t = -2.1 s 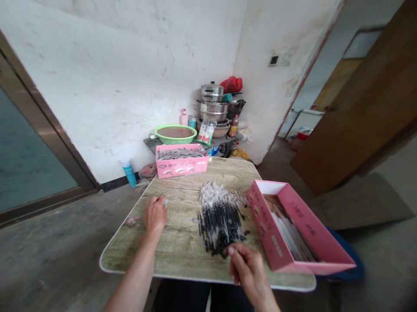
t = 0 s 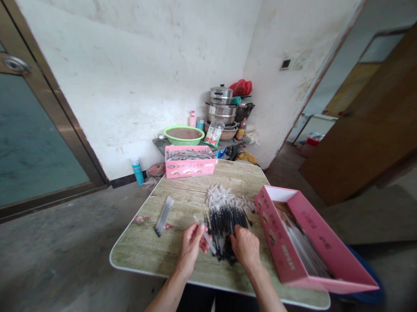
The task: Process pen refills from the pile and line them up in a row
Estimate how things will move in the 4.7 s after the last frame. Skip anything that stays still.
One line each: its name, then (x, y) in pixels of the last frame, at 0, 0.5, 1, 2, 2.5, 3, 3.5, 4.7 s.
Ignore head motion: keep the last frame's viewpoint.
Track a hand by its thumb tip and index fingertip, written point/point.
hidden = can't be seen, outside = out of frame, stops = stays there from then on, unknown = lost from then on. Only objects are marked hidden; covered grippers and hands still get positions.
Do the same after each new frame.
translucent pen barrel: (205, 236) (197, 226) (198, 226) (205, 233) (208, 233) stops
small black pen end plug: hidden hidden hidden (254, 244) (245, 251) (227, 252) stops
left hand: (204, 225)/(206, 230) (195, 218)/(199, 222) (198, 219)/(200, 222) (204, 223)/(206, 227) (204, 222)/(208, 226) (207, 223)/(211, 227) stops
right hand: (235, 234)/(236, 237) (235, 264)/(235, 272) (233, 275)/(233, 285) (259, 249)/(254, 245) (248, 251)/(250, 253) (227, 255)/(228, 255) (226, 251)/(228, 253) (229, 249)/(227, 250)

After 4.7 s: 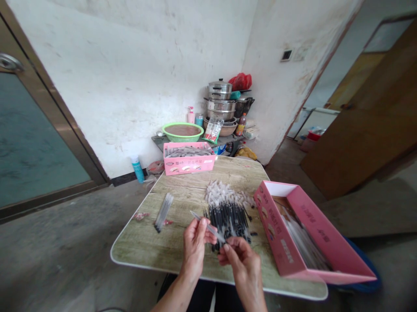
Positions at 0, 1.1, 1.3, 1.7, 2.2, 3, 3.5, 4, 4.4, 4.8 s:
translucent pen barrel: (208, 228) (208, 227) (208, 226) (207, 226) (207, 223) (199, 225) (210, 241) (214, 248) (212, 247) (208, 244)
small black pen end plug: (225, 244) (225, 242) (225, 242) (224, 241) (223, 240) (203, 249) (205, 271) (206, 280) (203, 279) (199, 276)
small translucent pen cap: hidden hidden hidden hidden hidden hidden (222, 206) (224, 212) (222, 212) (227, 213)
left hand: (207, 220)/(210, 223) (206, 220)/(209, 223) (206, 219)/(209, 223) (205, 218)/(208, 222) (203, 216)/(208, 219) (198, 214)/(205, 216) (213, 226)/(221, 232) (219, 232)/(228, 238) (218, 231)/(227, 238) (214, 229)/(223, 234)
right hand: (227, 244)/(226, 245) (228, 242)/(227, 245) (229, 241)/(225, 248) (227, 242)/(224, 247) (226, 232)/(220, 245) (215, 199)/(212, 199) (226, 202)/(226, 202) (227, 208)/(228, 208) (226, 207)/(227, 208) (229, 213)/(227, 208)

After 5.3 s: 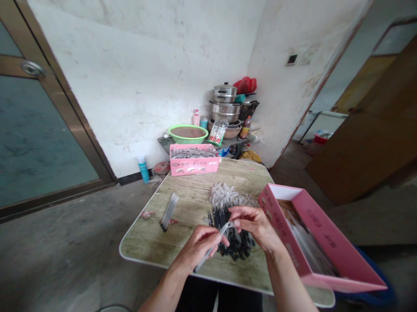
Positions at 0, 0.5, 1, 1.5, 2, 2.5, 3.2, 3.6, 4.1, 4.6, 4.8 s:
translucent pen barrel: (212, 248) (215, 252) (216, 229) (214, 229) (216, 232) (217, 227) (175, 199) (176, 200) (170, 215) stops
translucent pen barrel: hidden hidden hidden hidden hidden hidden hidden hidden hidden (292, 213) (241, 236)
small translucent pen cap: (230, 224) (231, 229) (214, 206) (209, 215) (212, 221) (213, 212) hidden hidden hidden hidden hidden
left hand: (222, 233)/(228, 246) (226, 237)/(232, 252) (215, 220)/(223, 221) (206, 209)/(216, 210) (210, 212)/(217, 217) (216, 222)/(218, 216) (178, 210)/(181, 204) (175, 209)/(178, 204) (183, 212)/(185, 205) (195, 215)/(200, 209) (213, 221)/(217, 220)
right hand: (235, 223)/(230, 212) (232, 227)/(225, 208) (223, 231)/(220, 242) (218, 245)/(214, 247) (220, 247)/(215, 261) (220, 236)/(216, 250) (227, 249)/(224, 263) (268, 240)/(263, 241) (302, 242)/(301, 243) (290, 230)/(292, 232) (242, 239)/(244, 246)

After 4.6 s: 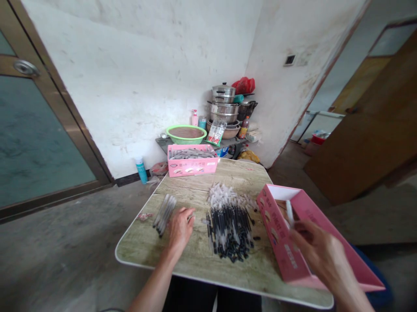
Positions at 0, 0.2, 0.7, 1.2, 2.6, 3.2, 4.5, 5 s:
translucent pen barrel: (290, 214) (239, 238) (200, 226) (200, 225) (195, 221) (200, 222) (197, 221) (208, 222)
small black pen end plug: hidden hidden hidden hidden hidden hidden (221, 210) (227, 238)
left hand: (193, 217)/(198, 211) (211, 223)/(215, 221) (200, 217)/(202, 221) (200, 217)/(203, 222) (192, 211)/(195, 215) (199, 215)/(202, 219) (195, 215)/(199, 218) (206, 216)/(208, 218)
right hand: (289, 231)/(290, 233) (241, 241)/(242, 248) (233, 238)/(231, 243) (228, 239)/(227, 243) (225, 265)/(226, 276) (222, 225)/(217, 229) (223, 211)/(221, 211) (228, 241)/(228, 236)

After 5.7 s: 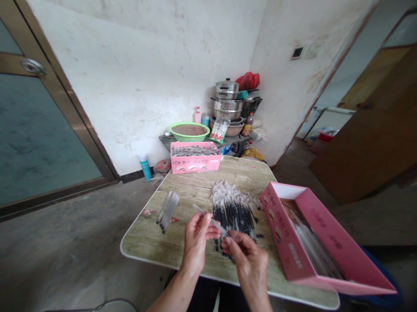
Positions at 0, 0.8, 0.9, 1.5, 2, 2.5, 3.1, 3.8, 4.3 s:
translucent pen barrel: (210, 220) (211, 220) (212, 220) (211, 219) (211, 219) (210, 219) (201, 217) (204, 219) (227, 242)
small black pen end plug: (228, 235) hidden hidden hidden hidden (226, 231) (210, 234) (211, 237) (214, 271)
small translucent pen cap: hidden hidden hidden hidden hidden hidden hidden (231, 194) (247, 212)
left hand: (211, 215)/(212, 217) (213, 215)/(214, 217) (214, 215)/(215, 217) (213, 214)/(214, 216) (213, 215)/(214, 216) (212, 215)/(213, 216) (202, 213)/(204, 215) (206, 212)/(208, 217) (232, 236)/(240, 243)
right hand: (228, 240)/(227, 235) (233, 236)/(227, 242) (231, 237)/(229, 241) (232, 236)/(228, 238) (232, 236)/(229, 246) (231, 235)/(227, 241) (235, 209)/(233, 212) (228, 195)/(228, 197) (249, 214)/(245, 216)

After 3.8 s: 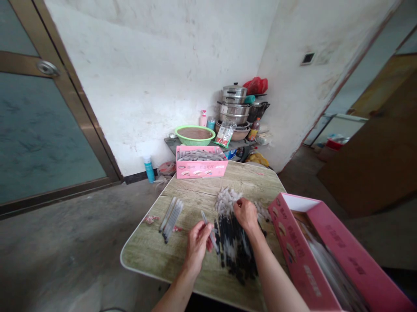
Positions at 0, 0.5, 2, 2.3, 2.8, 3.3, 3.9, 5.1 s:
translucent pen barrel: (210, 231) (240, 267) (246, 278) (249, 280) (246, 275) (180, 210) (179, 213) (179, 225)
small black pen end plug: (218, 253) (226, 304) hidden hidden hidden hidden hidden (170, 243)
small translucent pen cap: (238, 204) (256, 226) (255, 246) (255, 251) (253, 249) hidden hidden (186, 210)
left hand: (212, 224)/(214, 229) (244, 256)/(251, 265) (251, 270)/(256, 286) (252, 273)/(257, 291) (250, 268)/(253, 284) (187, 217)/(188, 215) (178, 219)/(179, 212) (216, 238)/(221, 230)
right hand: (236, 205)/(234, 207) (262, 232)/(258, 233) (268, 245)/(256, 239) (264, 248)/(256, 251) (262, 246)/(253, 246) (261, 260)/(254, 251) (266, 265)/(258, 256) (321, 262)/(317, 261)

